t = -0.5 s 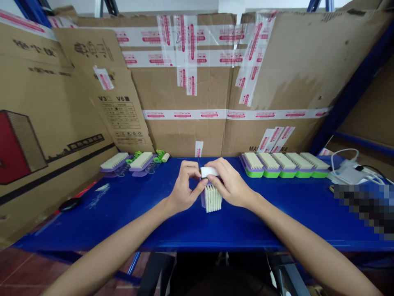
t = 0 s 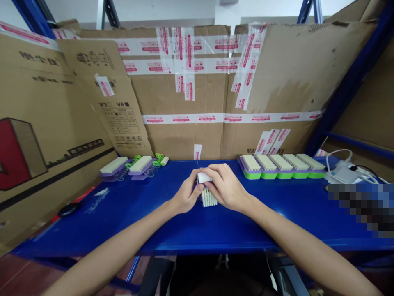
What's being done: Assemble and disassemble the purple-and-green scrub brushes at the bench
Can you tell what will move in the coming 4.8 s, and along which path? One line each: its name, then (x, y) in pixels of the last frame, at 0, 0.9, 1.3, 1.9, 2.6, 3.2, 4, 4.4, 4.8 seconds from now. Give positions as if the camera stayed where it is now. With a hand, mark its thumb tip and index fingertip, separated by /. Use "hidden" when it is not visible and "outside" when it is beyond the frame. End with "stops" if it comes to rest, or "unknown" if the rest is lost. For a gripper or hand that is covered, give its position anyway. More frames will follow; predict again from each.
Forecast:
purple scrub brush with white bristles: (208, 194) (204, 191) (204, 190) (203, 189) (202, 185) (203, 185) (201, 184) stops
left hand: (202, 185)/(206, 175) (210, 201)/(206, 179) (210, 199)/(205, 179) (210, 197)/(204, 177) (209, 195)/(203, 173) (209, 195)/(204, 173) (208, 193)/(203, 172) stops

